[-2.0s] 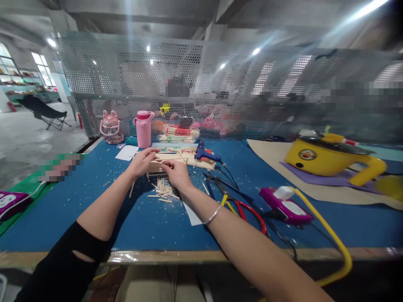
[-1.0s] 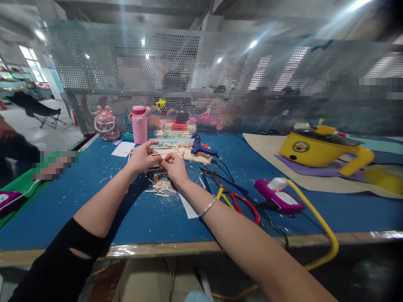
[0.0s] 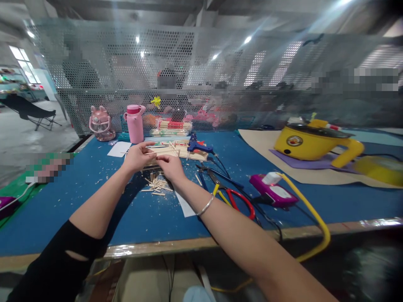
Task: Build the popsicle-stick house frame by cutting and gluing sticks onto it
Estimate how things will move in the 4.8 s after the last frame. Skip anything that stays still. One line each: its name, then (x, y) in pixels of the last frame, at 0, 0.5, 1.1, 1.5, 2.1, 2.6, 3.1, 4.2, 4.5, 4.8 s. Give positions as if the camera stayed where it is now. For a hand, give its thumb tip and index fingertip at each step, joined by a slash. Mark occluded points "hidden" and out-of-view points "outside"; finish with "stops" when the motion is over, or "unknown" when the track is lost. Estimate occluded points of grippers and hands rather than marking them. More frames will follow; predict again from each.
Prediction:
wooden stick house frame: (159, 156) (153, 158) (154, 159) (155, 158) (161, 157) (156, 160) (143, 150) (148, 150) (154, 150) (152, 141)
pile of short cut sticks: (156, 185) (156, 185) (156, 185) (156, 185) (156, 185) (156, 185) (156, 185) (156, 185) (169, 172) (166, 168)
left hand: (157, 155)/(155, 144) (131, 140)/(136, 138) (136, 145)/(139, 142) (143, 150)/(146, 147) (163, 150)/(162, 151) (173, 150)/(172, 148) (122, 131)/(124, 133) (129, 144)/(131, 149) (134, 144)/(136, 150) (130, 144)/(133, 146)
right hand: (158, 159)/(155, 160) (155, 158)/(153, 161) (155, 158)/(153, 160) (155, 158)/(153, 162) (171, 166)/(174, 167) (148, 204)/(147, 203) (145, 197)/(143, 199) (139, 191)/(140, 195) (155, 184)/(154, 188) (168, 170)/(166, 174)

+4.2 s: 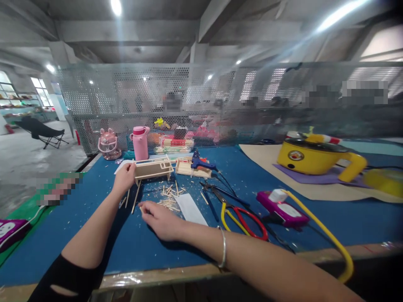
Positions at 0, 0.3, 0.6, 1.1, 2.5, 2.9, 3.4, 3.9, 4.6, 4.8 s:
wooden stick house frame: (153, 169) (158, 169) (157, 162) (159, 165) (165, 184) (153, 169) (158, 170) (166, 174) (162, 179) (160, 176)
pile of short cut sticks: (169, 197) (174, 192) (171, 188) (181, 186) (191, 194) (191, 194) (187, 197) stops
left hand: (135, 164)/(137, 169) (140, 165)/(141, 169) (137, 165)/(139, 166) (139, 168)/(142, 169) (147, 186)/(145, 183) (135, 175)/(133, 173) (140, 175)/(137, 174) (148, 179)/(145, 178) (146, 182)/(144, 179) (144, 180)/(142, 179)
right hand: (145, 213)/(146, 217) (161, 204)/(159, 208) (173, 190)/(172, 193) (163, 193)/(160, 192) (191, 174)/(193, 177) (184, 176)/(184, 180) (177, 188)/(175, 191) unknown

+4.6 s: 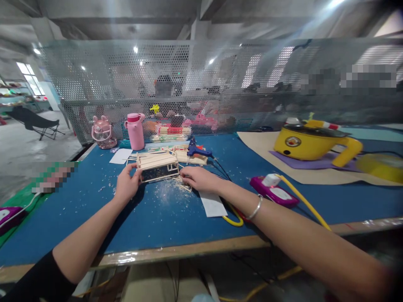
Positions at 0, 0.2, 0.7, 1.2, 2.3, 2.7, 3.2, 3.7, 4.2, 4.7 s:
left hand: (142, 169)/(140, 166) (140, 167)/(138, 166) (141, 174)/(138, 165) (132, 185)/(134, 180) (159, 177)/(163, 178) (163, 178)/(164, 178) stops
right hand: (183, 179)/(183, 182) (178, 181)/(179, 184) (179, 188)/(180, 191) (182, 183)/(181, 186) (179, 165)/(178, 161) (178, 169)/(177, 167) (178, 171)/(175, 168) (177, 172)/(175, 169) (177, 172)/(174, 169) (175, 172)/(175, 172)

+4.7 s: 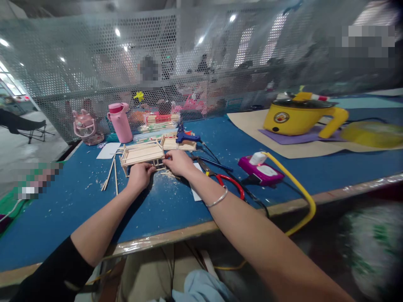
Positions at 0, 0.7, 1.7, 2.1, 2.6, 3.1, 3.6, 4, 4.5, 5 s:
right hand: (164, 161)/(164, 161) (164, 161)/(165, 162) (164, 161)/(165, 162) (165, 161)/(164, 162) (165, 161)/(166, 162) (169, 163)/(166, 162) (170, 162)/(166, 162) (171, 160)/(167, 156) (161, 163)/(156, 165) (158, 166)/(153, 166)

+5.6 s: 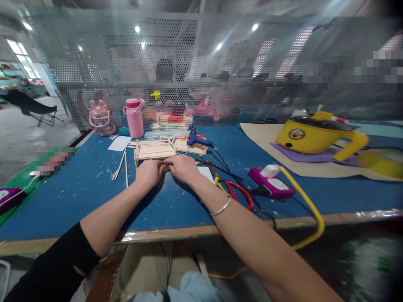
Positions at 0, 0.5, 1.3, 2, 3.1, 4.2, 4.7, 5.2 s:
white sandpaper strip: (205, 174) (205, 174) (205, 174) (205, 174) (205, 174) (182, 184) (184, 183) (162, 178)
short wooden stick piece: hidden (192, 142) (184, 146) (183, 150) (171, 151) hidden (196, 163) hidden
left hand: (164, 167)/(164, 165) (165, 165)/(164, 170) (165, 165)/(164, 171) (164, 166)/(163, 171) (175, 154)/(173, 143) (186, 205)/(189, 209) (188, 195)/(179, 177) (163, 180)/(156, 164)
right hand: (170, 165)/(163, 163) (190, 143)/(185, 139) (186, 150)/(181, 146) (182, 152)/(179, 149) (158, 165)/(156, 165) (193, 177)/(186, 180) (203, 159)/(199, 159) (192, 164)/(194, 167)

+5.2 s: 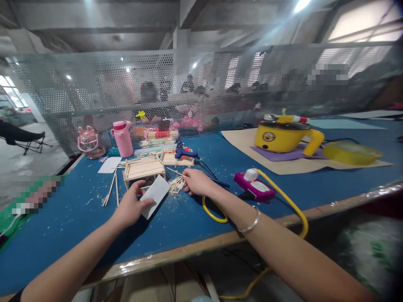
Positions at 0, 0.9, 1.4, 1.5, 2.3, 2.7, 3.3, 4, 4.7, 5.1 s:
white sandpaper strip: (154, 195) (172, 212) (175, 209) (174, 209) (171, 217) (170, 217) (170, 214) (170, 212) (167, 214) (167, 214)
left hand: (153, 198)/(146, 183) (165, 205)/(165, 198) (177, 215)/(171, 211) (177, 215)/(169, 212) (177, 214)/(171, 206) (177, 213)/(171, 206) (177, 214)/(172, 206) (177, 213)/(171, 206) (168, 194)/(167, 197) (165, 189)/(169, 180)
right hand: (181, 178)/(182, 180) (186, 191)/(185, 197) (178, 204)/(180, 207) (180, 204)/(180, 207) (173, 202)/(176, 203) (173, 201)/(176, 205) (173, 199)/(177, 203) (175, 199)/(179, 204) (162, 188)/(168, 196) (166, 184)/(167, 187)

